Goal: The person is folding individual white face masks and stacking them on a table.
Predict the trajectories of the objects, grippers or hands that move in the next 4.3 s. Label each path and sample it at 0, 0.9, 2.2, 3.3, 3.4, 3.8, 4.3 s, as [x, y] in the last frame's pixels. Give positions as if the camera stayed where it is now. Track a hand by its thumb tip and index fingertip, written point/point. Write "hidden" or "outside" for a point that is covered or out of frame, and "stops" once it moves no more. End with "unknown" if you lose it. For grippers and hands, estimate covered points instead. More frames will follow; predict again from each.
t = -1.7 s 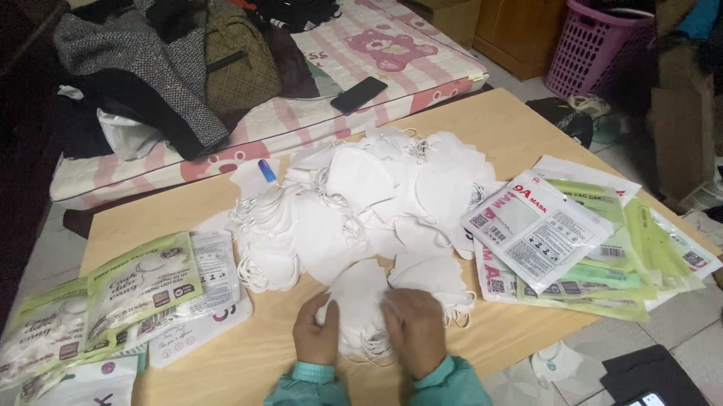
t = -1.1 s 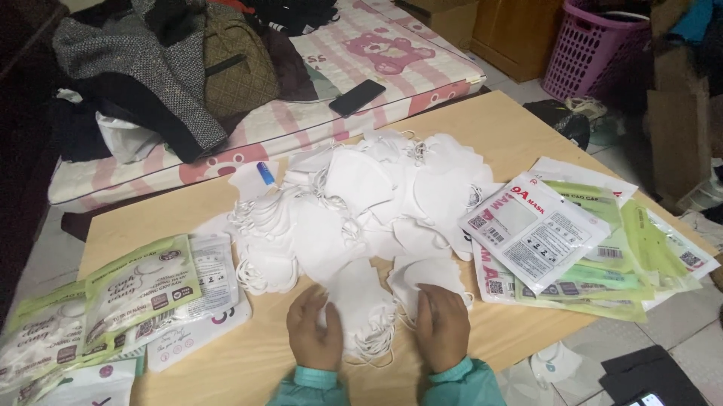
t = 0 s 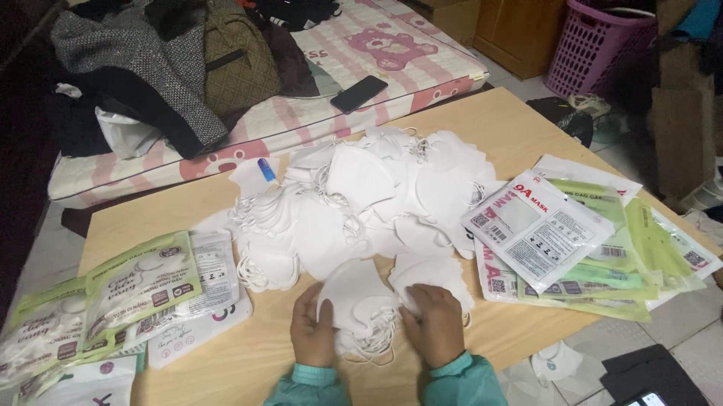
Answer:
white face mask: [425, 277] [368, 277] hidden hidden hidden hidden hidden
white face mask: hidden [434, 273] [427, 265] [356, 277] [351, 279] [343, 288] hidden
left hand: [326, 306]/[317, 287] [324, 296]/[325, 295] [314, 305]/[313, 287] [303, 299]/[312, 295] [313, 304]/[314, 299] stops
right hand: [403, 312]/[408, 289] [359, 313]/[356, 303] [414, 292]/[420, 277] [365, 307]/[361, 297] [350, 308]/[347, 299] [391, 291]/[388, 282] [412, 293]/[411, 287]

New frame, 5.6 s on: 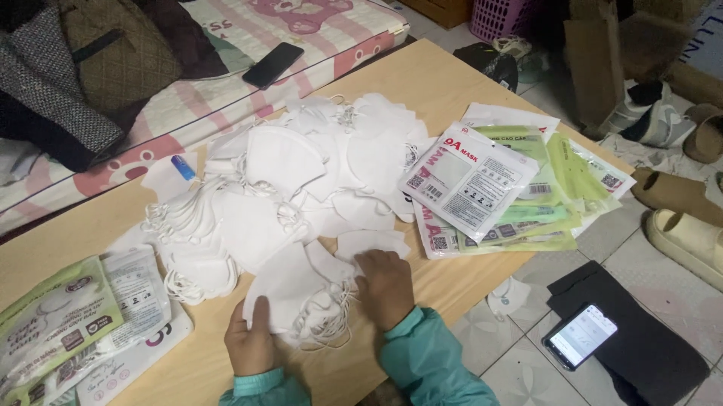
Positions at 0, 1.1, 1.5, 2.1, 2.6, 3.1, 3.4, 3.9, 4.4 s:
stack of white face masks: [296, 293] [296, 293] [296, 293] [296, 293] [314, 267] [333, 263] [374, 229] [394, 238] [394, 238]
small bundle of white face masks: hidden hidden hidden hidden hidden hidden [249, 299] [223, 303] [230, 302]
white face mask: hidden [378, 246] [364, 250] [279, 275] hidden hidden hidden hidden hidden
right hand: [359, 280]/[355, 256] [341, 276]/[338, 268] [363, 272]/[362, 256] [313, 290]/[309, 283] [282, 316]/[279, 290] [300, 312]/[295, 298] [344, 270]/[338, 250] [277, 276]/[278, 244] [272, 272]/[274, 238]

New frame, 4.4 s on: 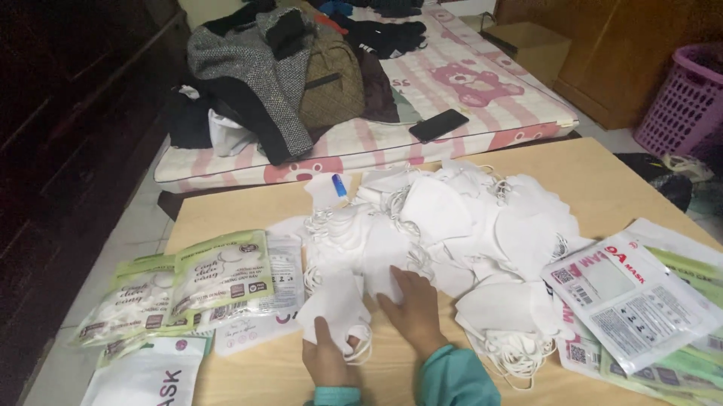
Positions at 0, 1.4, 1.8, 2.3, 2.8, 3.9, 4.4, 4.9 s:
small bundle of white face masks: [337, 310] [365, 298] [340, 292] [341, 292] [345, 290] [340, 295] stops
white face mask: [386, 259] [362, 295] hidden hidden hidden hidden hidden hidden
white face mask: hidden hidden [392, 268] [395, 268] [414, 276] [336, 292] hidden hidden
white face mask: hidden hidden hidden hidden hidden [396, 271] [391, 277] [412, 263]
left hand: [317, 322]/[322, 313] [320, 290]/[336, 283] [315, 293]/[321, 283] stops
right hand: [379, 299]/[391, 269] [401, 294]/[390, 284] [392, 290]/[398, 274] [392, 299]/[391, 289] [446, 288]/[435, 264] [389, 301]/[386, 283] [389, 305]/[394, 285] [419, 292]/[414, 277]

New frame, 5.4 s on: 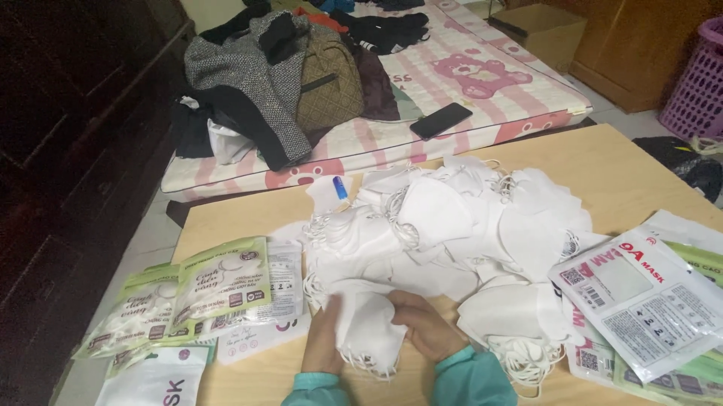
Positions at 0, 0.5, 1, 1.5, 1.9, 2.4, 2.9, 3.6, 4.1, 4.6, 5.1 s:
small bundle of white face masks: [366, 321] [374, 323] [390, 323] [410, 325] stops
white face mask: hidden hidden [503, 306] [495, 314] [409, 316] [413, 321] hidden hidden hidden hidden hidden
white face mask: hidden hidden hidden hidden hidden hidden hidden [505, 298] [497, 305] [422, 312] [416, 322]
left hand: [335, 301]/[347, 295] [356, 312]/[352, 300] [374, 313]/[348, 288] [386, 329]/[391, 314] [384, 316]/[391, 317] [383, 320]/[383, 311] [392, 317]/[373, 301] [389, 318]/[384, 333] [397, 323]/[371, 288] [380, 313]/[390, 311] [397, 326]/[390, 300]
right hand: [395, 317]/[381, 307] [412, 291]/[410, 283] [482, 344]/[486, 319] [499, 333]/[499, 318] [402, 354]/[399, 332] [456, 346]/[467, 316] [444, 342]/[444, 319] [460, 336]/[462, 319] [492, 336]/[497, 328] [419, 335]/[416, 328] [470, 340]/[476, 324]

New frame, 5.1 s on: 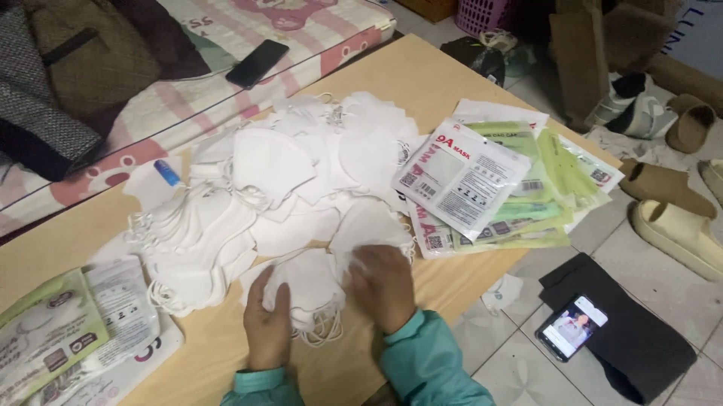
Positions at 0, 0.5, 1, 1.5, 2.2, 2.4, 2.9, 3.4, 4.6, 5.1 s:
white face mask: [368, 228] [360, 235] [303, 278] [301, 286] hidden hidden hidden hidden hidden hidden
white face mask: hidden hidden [365, 238] [362, 234] [300, 274] [294, 280] [293, 282] hidden hidden hidden
white face mask: hidden hidden hidden hidden hidden [363, 248] [363, 234] [362, 237] [302, 290] hidden
left hand: [284, 292]/[270, 271] [284, 298]/[287, 284] [279, 297]/[289, 291] [282, 300]/[263, 272] [276, 295]/[285, 290] [279, 297]/[277, 287] [274, 297]/[273, 283] [274, 299]/[276, 288] [277, 299]/[275, 290] [279, 297]/[281, 288]
right hand: [350, 274]/[351, 257] [364, 266]/[360, 257] [300, 303]/[297, 297] [341, 277]/[341, 255] [297, 312]/[290, 301] [300, 308]/[295, 296] [345, 270]/[346, 251] [349, 262]/[349, 256] [357, 270]/[357, 256] [347, 274]/[344, 260]

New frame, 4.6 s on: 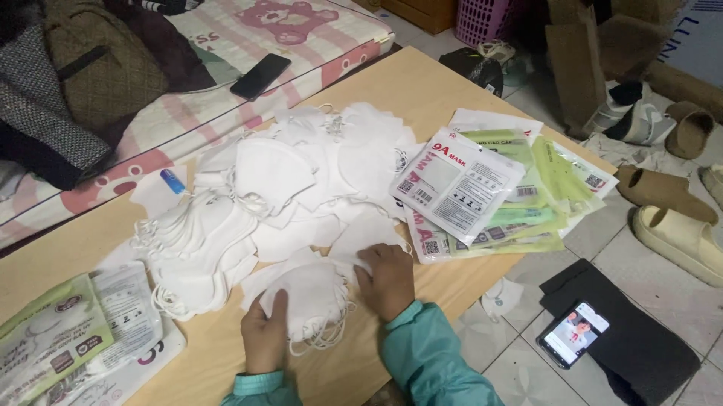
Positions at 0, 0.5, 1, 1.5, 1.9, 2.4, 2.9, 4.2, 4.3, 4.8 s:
white face mask: [364, 239] [353, 243] [299, 288] [301, 290] hidden hidden hidden hidden hidden hidden
white face mask: hidden hidden [368, 241] [362, 240] [360, 243] [355, 246] [299, 284] hidden hidden hidden
white face mask: hidden hidden hidden hidden hidden hidden [364, 249] [317, 276] [305, 282] [305, 277]
left hand: [281, 298]/[279, 290] [282, 295]/[285, 288] [282, 298]/[279, 288] [285, 301]/[263, 278] [286, 301]/[285, 287] stops
right hand: [358, 270]/[358, 256] [347, 272]/[345, 258] [327, 288]/[327, 277] [366, 265]/[360, 250] [360, 268]/[362, 259] [348, 273]/[348, 269] [301, 308]/[299, 302] [326, 290]/[321, 281] [316, 295]/[310, 288] [303, 308]/[304, 299]

